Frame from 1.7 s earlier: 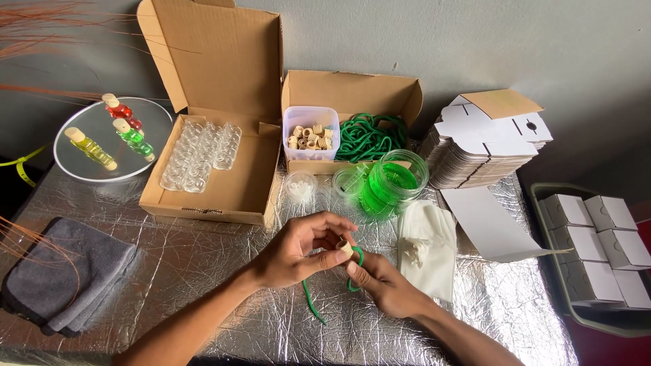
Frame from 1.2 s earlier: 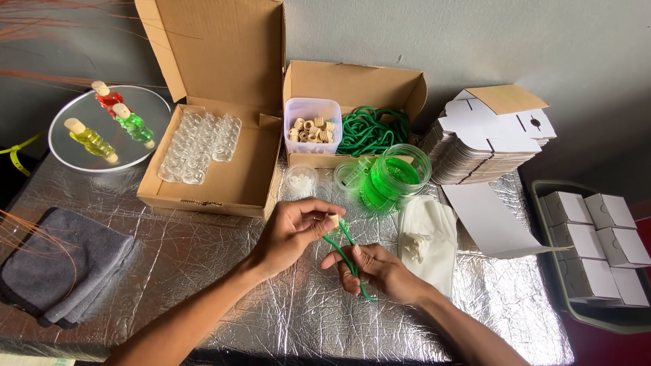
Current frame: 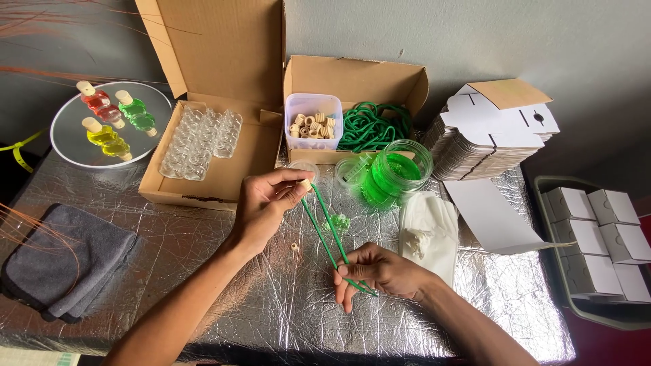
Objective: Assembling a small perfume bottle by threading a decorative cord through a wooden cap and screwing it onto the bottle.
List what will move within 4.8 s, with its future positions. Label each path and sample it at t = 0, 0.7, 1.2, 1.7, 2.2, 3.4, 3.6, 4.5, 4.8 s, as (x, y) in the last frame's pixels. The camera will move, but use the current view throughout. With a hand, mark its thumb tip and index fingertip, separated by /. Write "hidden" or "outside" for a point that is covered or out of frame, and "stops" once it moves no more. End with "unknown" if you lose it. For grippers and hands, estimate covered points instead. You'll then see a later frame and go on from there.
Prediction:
wooden bottle cap: (305, 185) (288, 176) (290, 174) (270, 161) (313, 202) (349, 253) (348, 255) (346, 251) (345, 242)
green cord: (332, 244) (317, 230) (328, 225) (333, 202) (371, 228) (350, 295) (351, 296) (353, 283) (360, 276)
left hand: (308, 189)/(312, 174) (289, 180)/(286, 159) (291, 183)/(291, 161) (272, 161)/(276, 144) (318, 209)/(320, 196) (348, 262)/(351, 247) (350, 265)/(352, 251) (341, 257)/(353, 249) (345, 243)/(358, 235)
right hand: (341, 276)/(336, 291) (341, 279)/(345, 299) (357, 272)/(343, 287) (384, 237)/(381, 245) (449, 261)/(442, 267) (356, 272)/(352, 272) (359, 274)/(358, 275) (349, 266)/(367, 249) (355, 247)/(346, 247)

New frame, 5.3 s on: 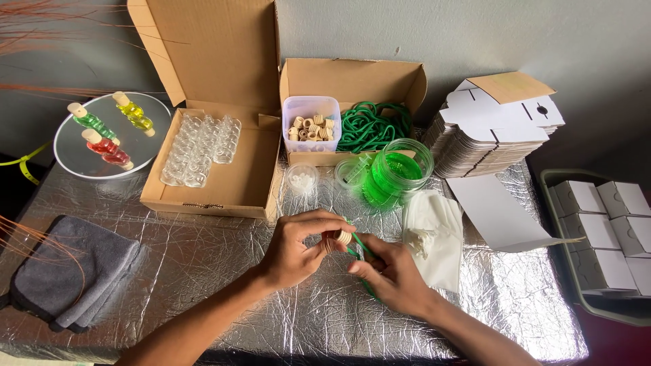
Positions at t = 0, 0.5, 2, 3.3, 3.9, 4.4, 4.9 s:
wooden bottle cap: (344, 237) (347, 249) (326, 244) hidden hidden hidden (307, 278)
green cord: (361, 259) (358, 288) (343, 256) (344, 272) (356, 266) (335, 280) (328, 284)
left hand: (341, 240)/(353, 230) (336, 254)/(358, 246) (326, 235)/(339, 224) (337, 229)/(346, 242) (344, 239)/(343, 252) (353, 257)/(356, 237) (355, 262)/(354, 264)
right hand: (349, 264)/(348, 255) (364, 271)/(374, 286) (372, 240)/(356, 242) (361, 256)/(359, 231) (370, 246)/(369, 242) (360, 255)/(354, 247) (365, 255)/(358, 248)

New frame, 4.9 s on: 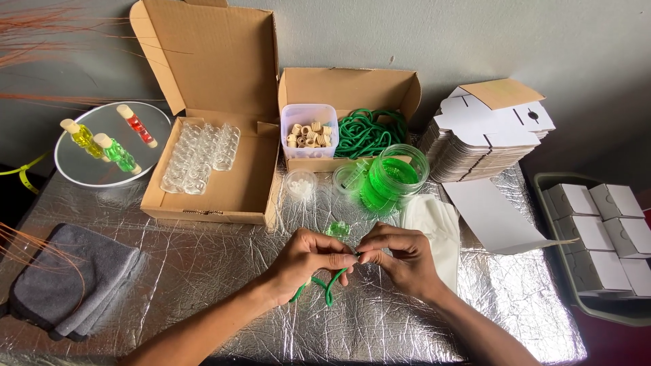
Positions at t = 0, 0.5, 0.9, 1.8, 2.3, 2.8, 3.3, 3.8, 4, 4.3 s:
wooden bottle cap: (307, 281) (306, 281) (307, 279) (263, 252) hidden hidden hidden hidden hidden hidden
green cord: (328, 287) (328, 288) (328, 287) (272, 241) (282, 259) (288, 267) (290, 272) (290, 275) stops
small wooden bead: hidden hidden hidden hidden (341, 242) (344, 245) (342, 254) (342, 261) (340, 260) (338, 264)
left hand: (353, 265)/(353, 267) (352, 264)/(351, 266) (352, 265)/(352, 265) (308, 226)/(306, 228) (327, 242)/(324, 246) (334, 251)/(332, 254) (335, 261)/(331, 264) (336, 266)/(330, 271) stops
right hand: (364, 257)/(356, 251) (361, 259)/(353, 248) (360, 258)/(352, 249) (318, 292)/(286, 262) (338, 255)/(337, 239) (344, 253)/(343, 241) (348, 255)/(340, 249) (347, 262)/(340, 258) (348, 261)/(339, 259) (343, 265)/(335, 258)

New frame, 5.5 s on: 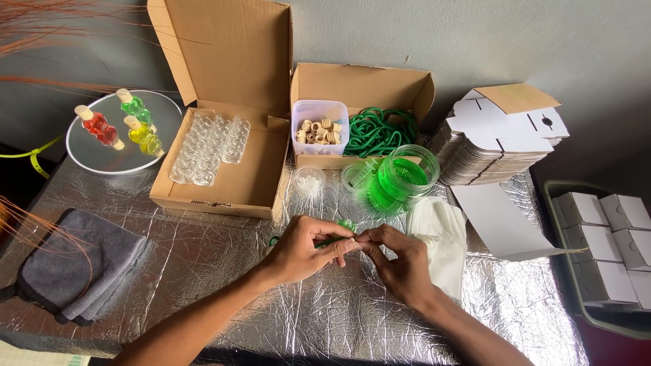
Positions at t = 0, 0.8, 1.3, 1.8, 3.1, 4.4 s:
wooden bottle cap: hidden hidden (328, 219) (343, 250) (344, 251) (352, 244)
green cord: (323, 240) (408, 208) (375, 250) (370, 275) (379, 286) (389, 258)
left hand: (354, 249)/(358, 241) (345, 239)/(350, 230) (340, 232)/(346, 215) (349, 259)/(362, 230) (349, 259)/(349, 246) (352, 250)/(361, 227)
right hand: (360, 247)/(358, 240) (484, 189)/(472, 193) (465, 253)/(446, 245) (356, 256)/(357, 253) (357, 253)/(347, 256) (356, 250)/(347, 238)

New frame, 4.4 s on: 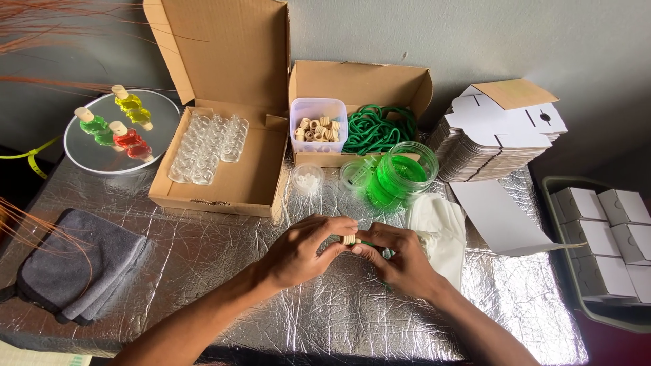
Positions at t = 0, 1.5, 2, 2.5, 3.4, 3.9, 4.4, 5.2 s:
wooden bottle cap: (350, 240) (366, 223) (361, 227) (363, 227) (364, 223) (363, 224) (366, 219) (368, 226)
green cord: (387, 253) (385, 265) stops
left hand: (350, 246)/(358, 223) (343, 224)/(333, 192) (340, 217)/(335, 204) (347, 236)/(347, 227) (341, 216)/(352, 214) (344, 245)/(354, 219) (348, 229)/(345, 213) (352, 237)/(349, 232)
right hand: (354, 246)/(345, 234) (363, 234)/(358, 219) (359, 233)/(354, 218) (363, 224)/(357, 236) (357, 234)/(358, 216) (359, 228)/(355, 226) (367, 223)/(360, 218) (365, 228)/(361, 227)

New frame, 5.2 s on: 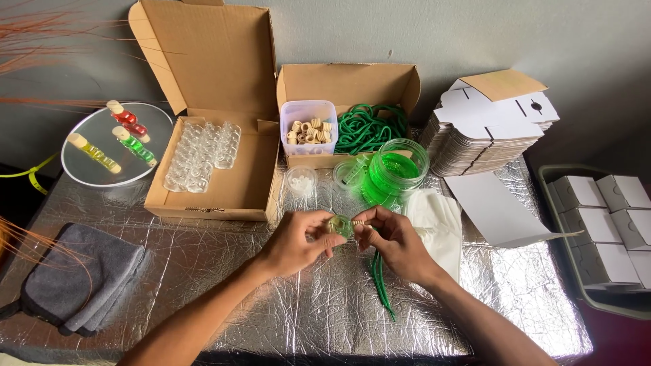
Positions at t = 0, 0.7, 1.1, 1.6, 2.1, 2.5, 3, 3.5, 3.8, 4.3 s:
wooden bottle cap: (359, 226) hidden hidden (357, 231) (350, 246) (349, 250) (347, 245) (348, 246) (332, 218) (339, 223)
green cord: (377, 268) (380, 282) (375, 284) (384, 267) (370, 236) (363, 218) (359, 216) (359, 214) (344, 197) (346, 206)
small glass bottle of green perfume: (341, 228) (345, 240) (346, 240) (337, 230) (341, 243) (342, 250) (344, 251) (344, 250) (327, 220) (337, 227)
left hand: (343, 238)/(341, 233) (343, 250)/(347, 239) (342, 249)/(346, 233) (343, 241)/(349, 228) (348, 250)/(352, 232) (344, 254)/(354, 219) (346, 255)/(356, 236) (349, 255)/(355, 240) (336, 229)/(339, 215) (343, 235)/(341, 211)
right hand: (356, 229)/(353, 228) (359, 238)/(361, 240) (358, 239)/(359, 239) (352, 238)/(350, 224) (353, 235)/(349, 233) (367, 218)/(364, 212) (361, 214)/(359, 210) (364, 215)/(362, 208) (362, 221)/(360, 211) (349, 250)/(344, 227)

